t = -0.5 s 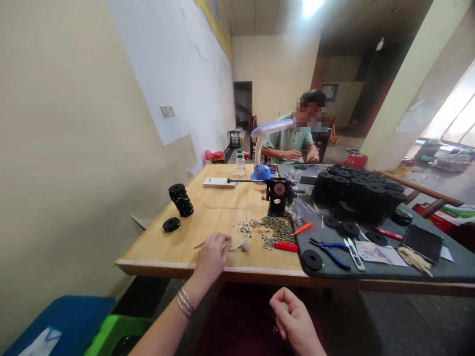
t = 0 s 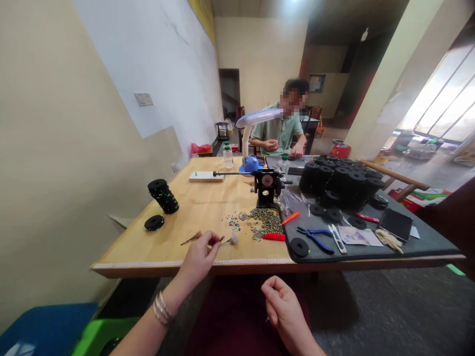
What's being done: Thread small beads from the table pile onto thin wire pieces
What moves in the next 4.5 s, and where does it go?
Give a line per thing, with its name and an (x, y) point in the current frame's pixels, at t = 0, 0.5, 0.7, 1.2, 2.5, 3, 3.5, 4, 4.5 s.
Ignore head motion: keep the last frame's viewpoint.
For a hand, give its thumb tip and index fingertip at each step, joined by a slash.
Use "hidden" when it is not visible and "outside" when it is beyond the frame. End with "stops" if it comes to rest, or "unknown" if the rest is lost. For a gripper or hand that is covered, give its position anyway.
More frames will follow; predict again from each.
thin wire piece with pale stem: (217, 243) (250, 309) (251, 309) (251, 300) (251, 307) (250, 304) hidden hidden hidden
left hand: (221, 244)/(221, 246) (256, 298)/(244, 301) (257, 301)/(246, 303) (258, 304)/(248, 306) (257, 291)/(250, 293) (254, 291)/(249, 293) (253, 295)/(253, 299) (255, 297)/(255, 301) (253, 302)/(253, 303)
right hand: (263, 283)/(265, 292) (256, 288)/(260, 299) (252, 291)/(258, 302) (251, 293)/(254, 304) (254, 294)/(260, 307) (253, 295)/(259, 308) (254, 290)/(259, 301) (256, 289)/(259, 297) (258, 287)/(262, 297)

